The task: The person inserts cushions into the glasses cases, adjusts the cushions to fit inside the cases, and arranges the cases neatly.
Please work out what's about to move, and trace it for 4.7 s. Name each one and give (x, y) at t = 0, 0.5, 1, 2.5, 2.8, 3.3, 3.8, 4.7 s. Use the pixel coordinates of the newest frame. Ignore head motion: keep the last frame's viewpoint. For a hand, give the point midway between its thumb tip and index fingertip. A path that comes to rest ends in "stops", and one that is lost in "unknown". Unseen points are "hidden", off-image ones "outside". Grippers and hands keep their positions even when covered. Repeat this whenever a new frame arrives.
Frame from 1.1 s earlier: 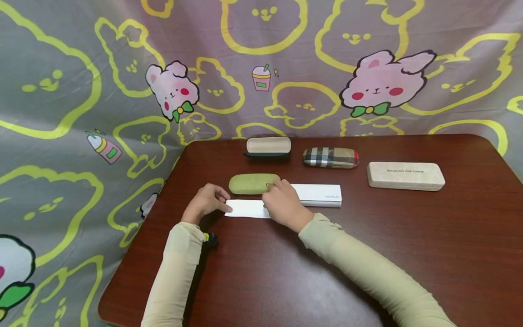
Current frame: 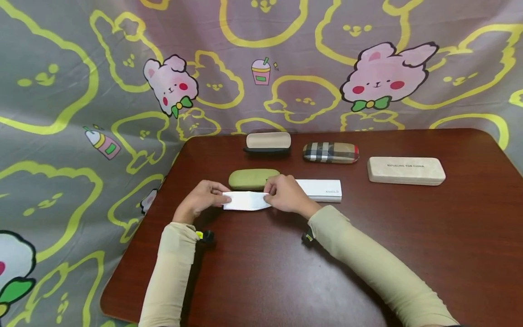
white folded cloth: (247, 201) (251, 182) (256, 164) (265, 141) (265, 148) (265, 155) stops
left hand: (230, 197) (234, 179) (239, 160) (248, 137) (250, 143) (250, 150) stops
right hand: (265, 197) (269, 176) (276, 159) (283, 138) (283, 142) (282, 148) stops

